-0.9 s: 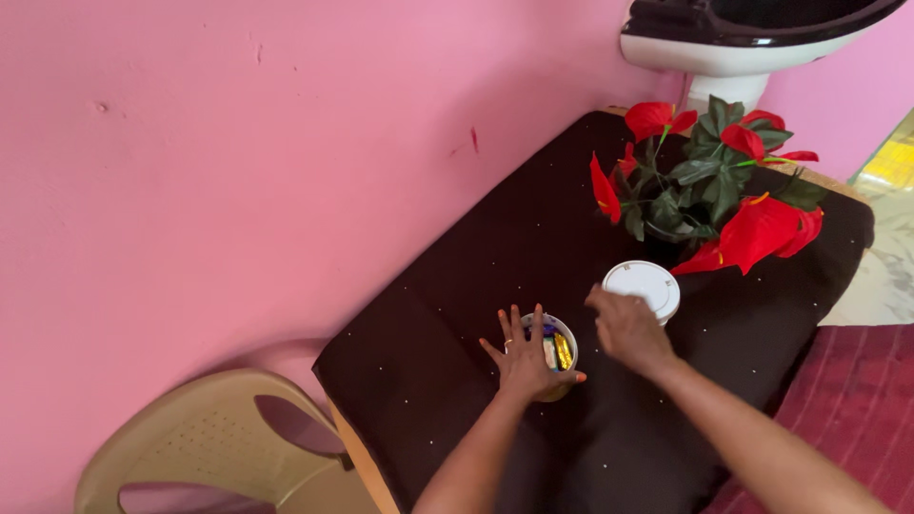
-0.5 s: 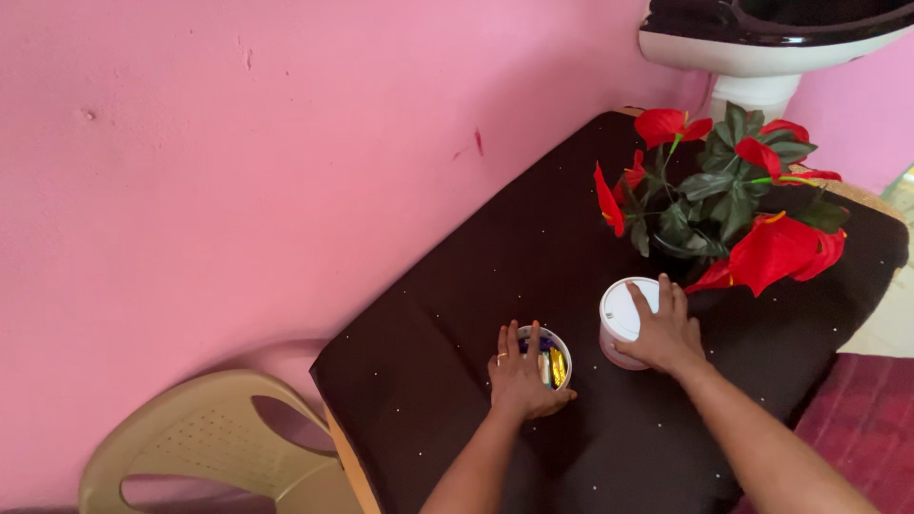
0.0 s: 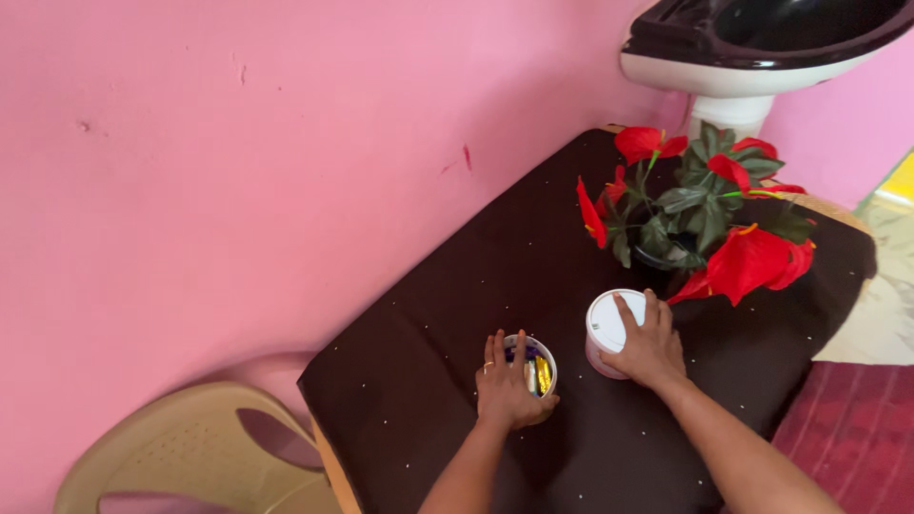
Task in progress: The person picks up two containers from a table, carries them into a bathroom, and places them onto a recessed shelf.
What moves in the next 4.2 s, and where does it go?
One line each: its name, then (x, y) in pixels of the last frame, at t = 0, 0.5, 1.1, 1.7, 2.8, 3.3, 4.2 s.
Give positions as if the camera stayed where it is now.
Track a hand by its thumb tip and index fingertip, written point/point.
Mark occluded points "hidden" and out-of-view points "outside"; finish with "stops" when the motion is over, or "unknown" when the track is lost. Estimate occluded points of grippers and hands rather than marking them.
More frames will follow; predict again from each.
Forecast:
open green-labeled tub with packets: (526, 374) (523, 377) (523, 384) (522, 384) (523, 380) (533, 392) (607, 397)
white lidded tub: (621, 331) (586, 358) (596, 391) (594, 388) (602, 384) (606, 384) (745, 395)
left hand: (555, 402)/(516, 330) (552, 409)/(518, 333) (543, 423)/(525, 341) (543, 419)/(519, 355) (547, 423)/(499, 366) (549, 420)/(513, 374) (608, 457)/(584, 348)
right hand: (604, 358)/(616, 295) (564, 381)/(586, 323) (581, 418)/(594, 352) (578, 416)/(593, 352) (590, 430)/(624, 375) (602, 424)/(631, 361) (733, 460)/(788, 362)

